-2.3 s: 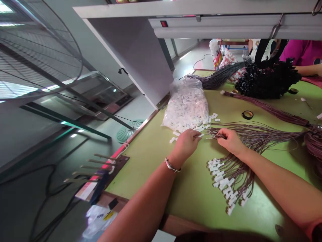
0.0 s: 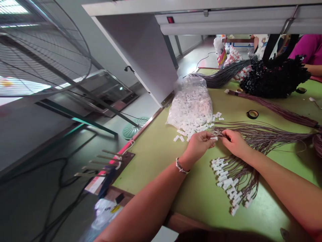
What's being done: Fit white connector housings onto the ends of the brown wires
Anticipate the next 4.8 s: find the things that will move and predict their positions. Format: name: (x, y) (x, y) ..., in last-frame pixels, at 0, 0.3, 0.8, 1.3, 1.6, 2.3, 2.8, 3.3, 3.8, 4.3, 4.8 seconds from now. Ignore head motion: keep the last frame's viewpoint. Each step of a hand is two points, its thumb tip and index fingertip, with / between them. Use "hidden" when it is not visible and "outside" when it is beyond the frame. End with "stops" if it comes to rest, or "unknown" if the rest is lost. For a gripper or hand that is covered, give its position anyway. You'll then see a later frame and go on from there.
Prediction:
white connector housing: (214, 138) (217, 141) (217, 142) (216, 160) (213, 156) stops
left hand: (217, 140)/(215, 140) (217, 142)/(217, 145) (218, 143)/(217, 143) (215, 160)/(214, 162) (214, 142)/(212, 140) (210, 139)/(209, 137) (211, 141)/(209, 134) (214, 142)/(210, 137) (215, 142)/(210, 141) (216, 143)/(211, 141) (221, 142)/(215, 141)

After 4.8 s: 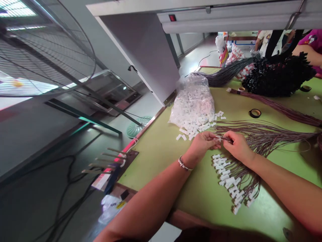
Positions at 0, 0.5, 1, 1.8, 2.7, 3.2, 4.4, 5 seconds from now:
white connector housing: (218, 140) (219, 139) (222, 139) (223, 139) (224, 140) (221, 139) (219, 146) (215, 155)
left hand: (223, 141)/(217, 140) (221, 139)/(216, 139) (226, 142)/(220, 142) (225, 143)/(220, 143) (224, 141)/(222, 141) (222, 140)/(218, 139) (222, 148)/(221, 148) (195, 135)/(196, 136)

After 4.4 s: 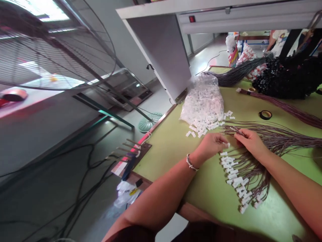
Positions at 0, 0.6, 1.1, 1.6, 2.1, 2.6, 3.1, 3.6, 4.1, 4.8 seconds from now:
white connector housing: (228, 145) (224, 153) stops
white connector housing: hidden hidden (210, 135) (214, 134) (223, 137) (224, 136) (224, 135) (226, 138) stops
left hand: (231, 147)/(229, 147) (203, 133)/(205, 134) (207, 136)/(210, 137) (215, 135)/(215, 135) (226, 139)/(224, 137) (227, 140)/(225, 138) (226, 138)/(224, 136) (230, 141)/(226, 139) (227, 141)/(226, 139) (231, 142)/(226, 141)
right hand: (234, 136)/(238, 141) (233, 138)/(237, 141) (234, 139)/(235, 141) (235, 140)/(237, 141) (236, 139)/(238, 140) (236, 140)/(237, 140) (237, 140)/(238, 141) (236, 142)/(236, 142) (232, 138)/(233, 140) (235, 142)/(235, 143)

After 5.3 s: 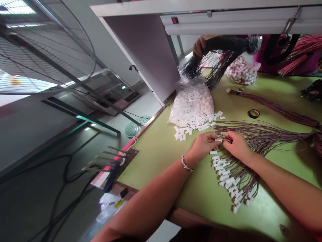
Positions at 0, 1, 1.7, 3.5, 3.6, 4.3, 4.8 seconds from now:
white connector housing: (218, 140) (214, 153) stops
bundle of black wires: (221, 77) (221, 77) (168, 104) (167, 112) (169, 112) (164, 117) (164, 117)
left hand: (222, 143)/(217, 141) (186, 134)/(186, 138) (171, 128)/(157, 115) (152, 103)/(148, 100) (153, 112)/(148, 109) (183, 126)/(177, 122) (208, 139)/(208, 138)

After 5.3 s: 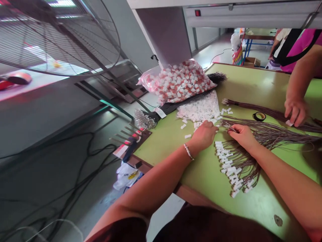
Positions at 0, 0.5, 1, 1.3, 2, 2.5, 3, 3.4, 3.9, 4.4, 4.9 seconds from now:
white connector housing: (216, 129) (220, 129) (221, 129) (221, 129) (222, 132) (225, 133) (226, 136) (237, 162) hidden hidden hidden
white connector housing: hidden hidden hidden hidden hidden hidden hidden hidden (213, 130) (222, 133) (221, 130)
left hand: (216, 132)/(217, 132) (219, 126)/(220, 126) (222, 130)/(222, 127) (224, 132)/(223, 128) (225, 132)/(224, 132) (226, 131)/(225, 133) (228, 134)/(227, 136) (234, 155)/(235, 157) (210, 131)/(216, 131) (223, 131)/(221, 128) (224, 132)/(224, 128)

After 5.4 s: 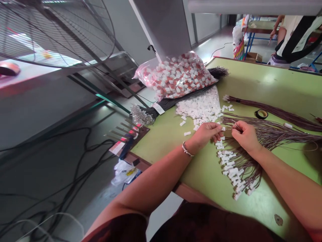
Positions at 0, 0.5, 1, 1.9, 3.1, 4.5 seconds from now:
left hand: (225, 127)/(222, 134) (226, 130)/(224, 137) (226, 132)/(222, 139) (222, 131)/(219, 138) (228, 134)/(226, 132) (226, 130)/(224, 129)

